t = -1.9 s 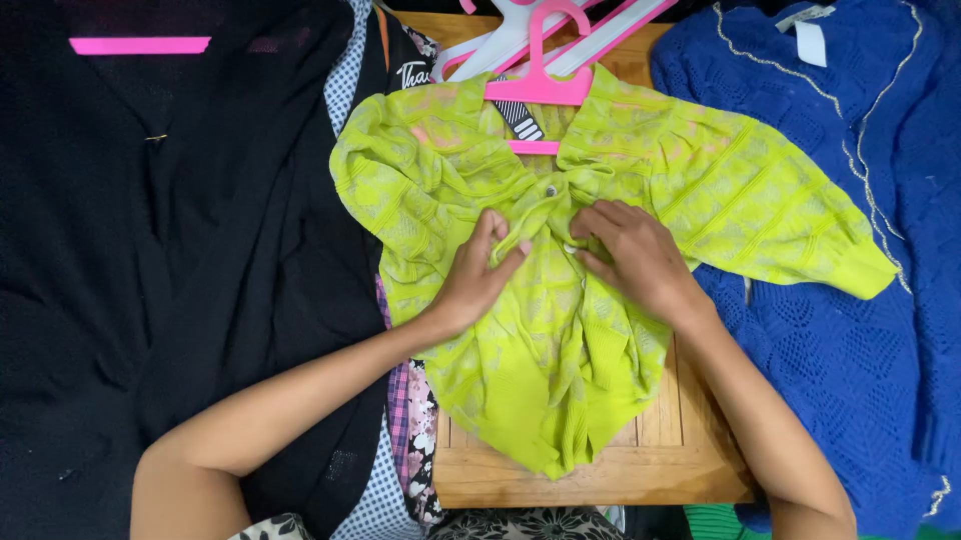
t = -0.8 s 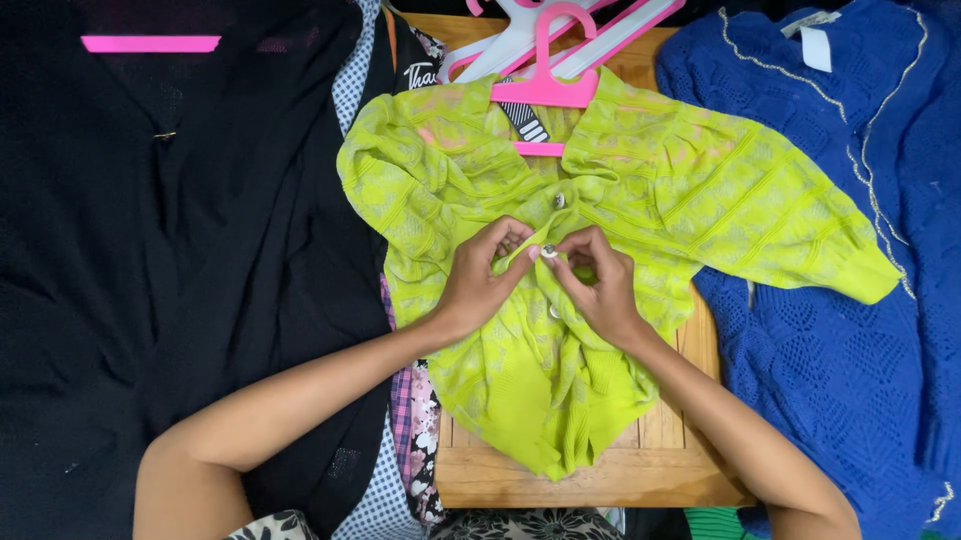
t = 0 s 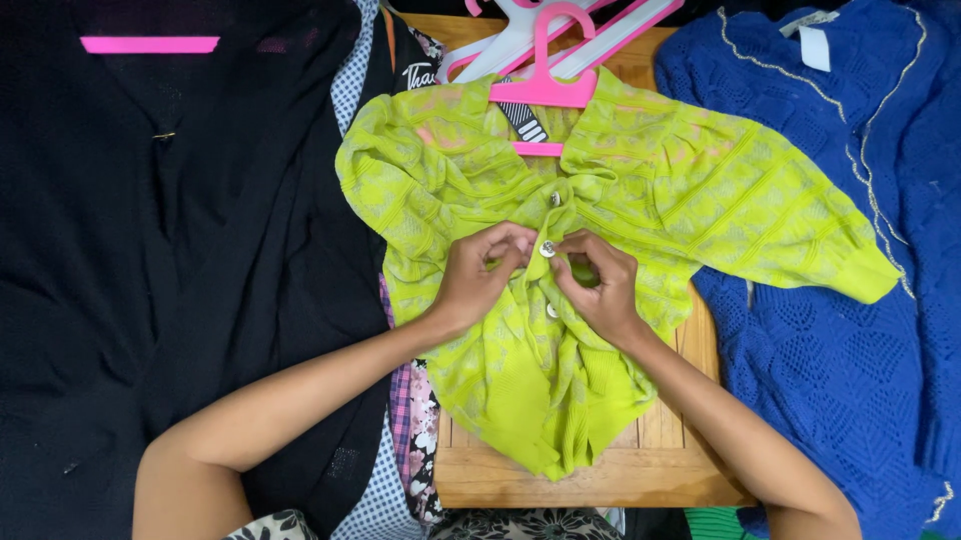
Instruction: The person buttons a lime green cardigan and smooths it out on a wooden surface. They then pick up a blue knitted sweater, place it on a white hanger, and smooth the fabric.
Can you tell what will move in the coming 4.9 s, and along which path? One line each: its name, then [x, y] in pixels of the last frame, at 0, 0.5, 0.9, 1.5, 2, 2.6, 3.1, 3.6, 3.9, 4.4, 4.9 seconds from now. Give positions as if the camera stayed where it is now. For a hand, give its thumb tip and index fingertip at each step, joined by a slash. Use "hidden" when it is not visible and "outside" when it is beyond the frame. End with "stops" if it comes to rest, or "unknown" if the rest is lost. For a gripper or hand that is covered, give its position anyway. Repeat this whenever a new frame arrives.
left hand: [523, 248]/[537, 240] [527, 251]/[540, 234] [532, 255]/[545, 236] [537, 262]/[543, 238] [533, 264]/[545, 243] [532, 255]/[550, 236] [527, 250]/[536, 247] [522, 249]/[529, 257] [518, 244]/[528, 253] [526, 249]/[533, 258] [526, 250]/[536, 241]
right hand: [554, 255]/[556, 251] [557, 252]/[554, 247] [555, 251]/[553, 246] [559, 256]/[553, 248] [536, 270]/[553, 245] [547, 259]/[553, 239] [547, 263]/[548, 252] [540, 271]/[540, 258] [541, 267]/[541, 250] [543, 262]/[542, 258] [553, 258]/[553, 251]

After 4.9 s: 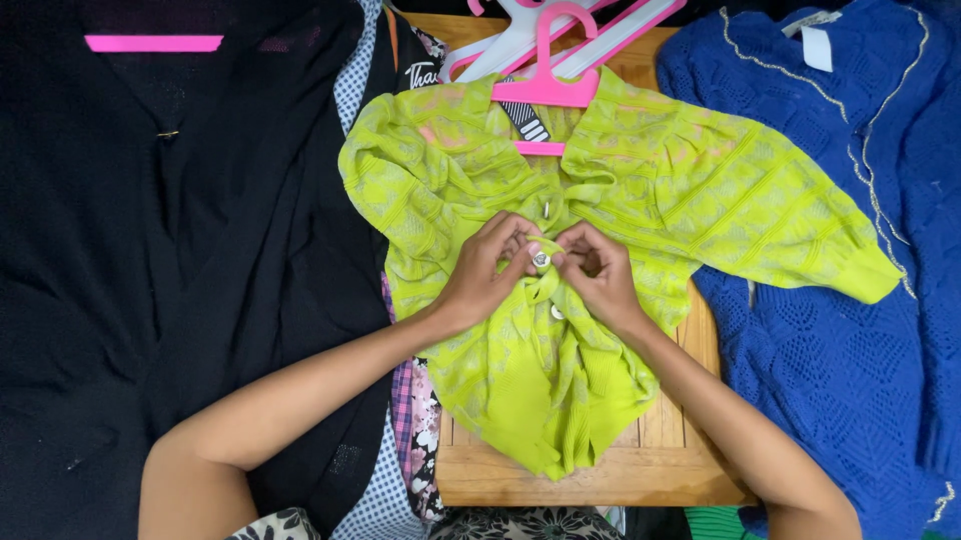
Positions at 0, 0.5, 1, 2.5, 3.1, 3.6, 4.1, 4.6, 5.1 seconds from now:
left hand: [529, 248]/[539, 239] [539, 255]/[541, 242] [548, 275]/[545, 247] [519, 243]/[518, 240] [527, 246]/[529, 237] [539, 253]/[536, 248] [534, 254]/[541, 245] [526, 243]/[540, 240] [536, 259]/[541, 240]
right hand: [555, 257]/[555, 250] [559, 250]/[565, 244] [569, 238]/[570, 187] [560, 260]/[589, 192] [553, 252]/[551, 246] [557, 258]/[560, 261] [558, 256]/[561, 258] stops

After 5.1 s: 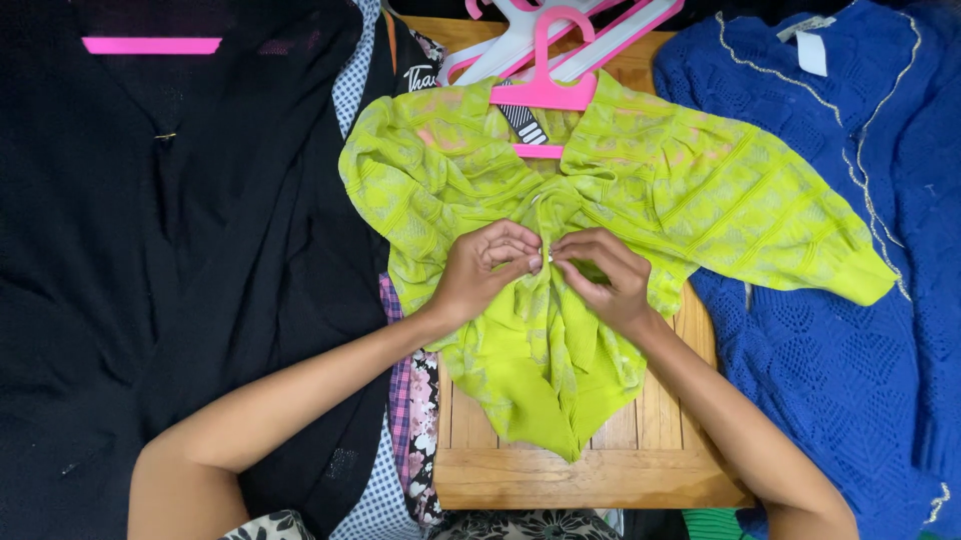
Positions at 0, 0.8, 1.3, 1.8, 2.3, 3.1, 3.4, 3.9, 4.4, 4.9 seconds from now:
left hand: [534, 261]/[539, 243] [540, 272]/[549, 249] [538, 276]/[546, 254] [541, 276]/[545, 253] [546, 283]/[549, 266] [517, 230]/[507, 213] [519, 236]/[512, 212] [526, 253]/[514, 241] [529, 286]/[509, 286] [521, 251]/[523, 251]
right hand: [553, 257]/[553, 257] [553, 263]/[548, 254] [556, 263]/[549, 263] [553, 263]/[545, 260] [555, 268]/[544, 266] [541, 283]/[558, 270] [568, 254]/[567, 266] [569, 241]/[574, 243] [575, 248]/[562, 252] [548, 267]/[551, 246]

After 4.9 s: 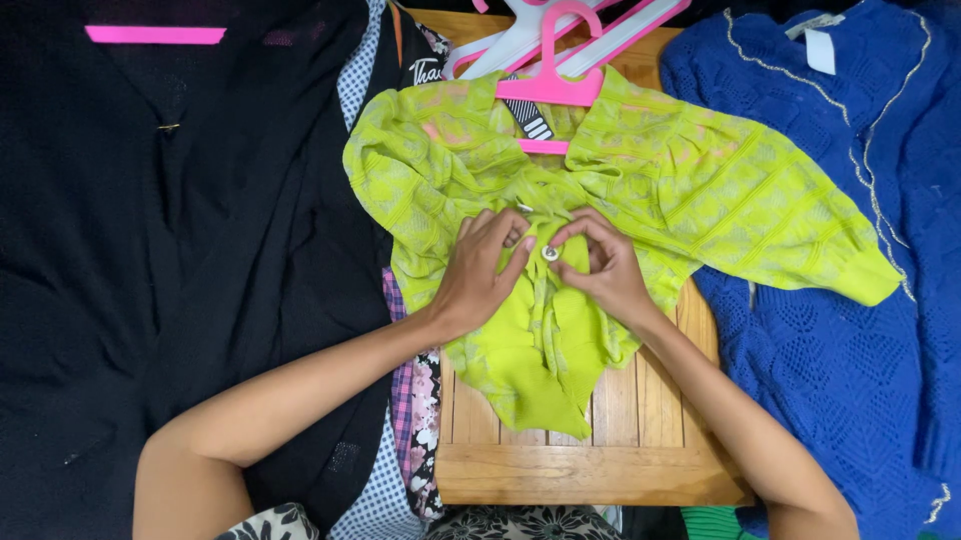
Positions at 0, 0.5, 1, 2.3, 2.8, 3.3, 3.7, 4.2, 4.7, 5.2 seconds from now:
left hand: [526, 247]/[527, 246] [535, 250]/[537, 239] [536, 248]/[536, 245] [527, 246]/[546, 234] [541, 244]/[550, 234] [542, 248]/[551, 238] [538, 252]/[549, 239] [540, 254]/[551, 240] [543, 256]/[553, 242] [544, 269]/[550, 249]
right hand: [552, 263]/[555, 242] [547, 262]/[548, 260] [554, 256]/[552, 256] [557, 256]/[553, 253] [557, 252]/[554, 246] [555, 255]/[552, 250] [554, 256]/[553, 254] [559, 259]/[554, 253] [562, 259]/[556, 255] [559, 266]/[551, 262]

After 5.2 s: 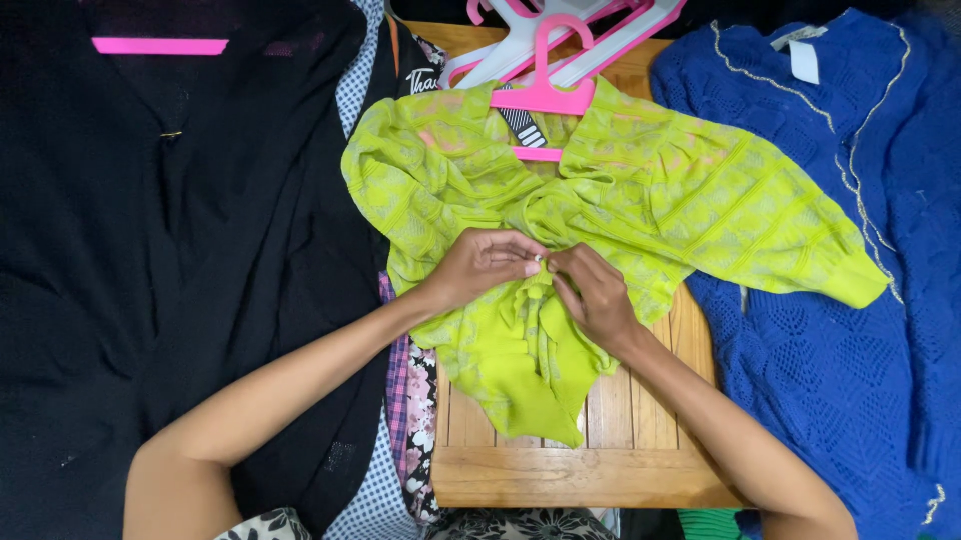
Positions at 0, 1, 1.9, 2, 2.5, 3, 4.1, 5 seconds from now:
lime green cardigan on a pink hanger: [553, 240] [553, 241] [554, 245] [554, 248] [556, 284] [553, 272] [559, 297] [564, 292]
left hand: [539, 273]/[545, 253] [539, 282]/[546, 259] [546, 286]/[547, 254] [548, 298]/[543, 268] [486, 458]/[511, 398] [494, 387]/[504, 374] [459, 330]/[472, 320] [435, 297]/[430, 288]
right hand: [554, 270]/[546, 266] [556, 270]/[550, 271] [575, 255]/[582, 245] [569, 256]/[579, 246] [554, 405]/[568, 353] [599, 380]/[588, 371] [682, 341]/[666, 314] [823, 259]/[921, 256]

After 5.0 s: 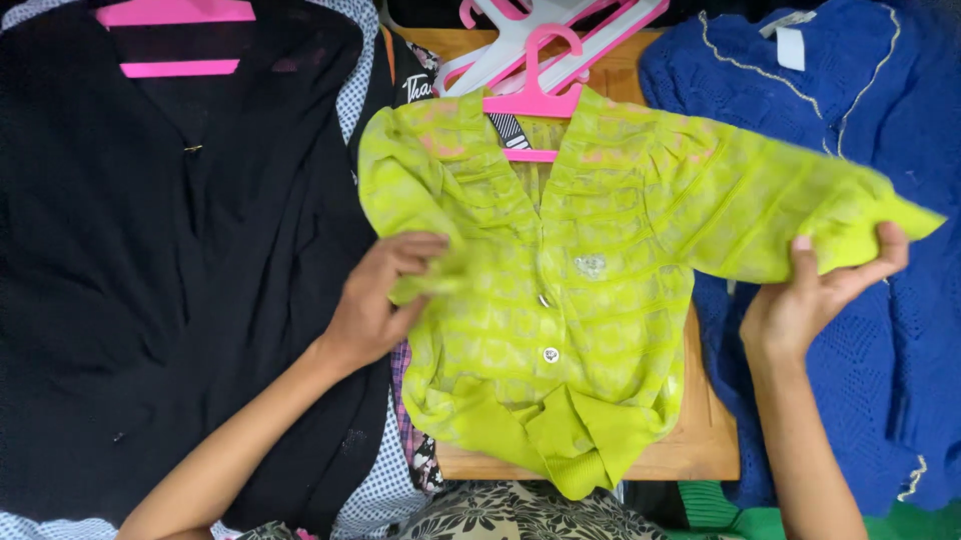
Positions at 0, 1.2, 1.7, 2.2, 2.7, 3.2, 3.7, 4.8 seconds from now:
lime green cardigan on a pink hanger: [547, 278] [548, 246] [550, 350] [558, 295] [559, 297] [572, 307] [339, 340] [195, 62]
left hand: [428, 285]/[422, 277] [415, 330]/[461, 296] [449, 366]/[468, 344] [462, 218]/[444, 211] [457, 243]/[450, 214] [410, 283]/[419, 262] [69, 342]/[63, 319] outside
right hand: [796, 240]/[883, 234] [669, 329]/[668, 302] [662, 409]/[644, 365] [675, 290]/[679, 246] [676, 277]/[684, 250] [735, 281]/[724, 253] [571, 247]/[546, 221] [317, 6]/outside

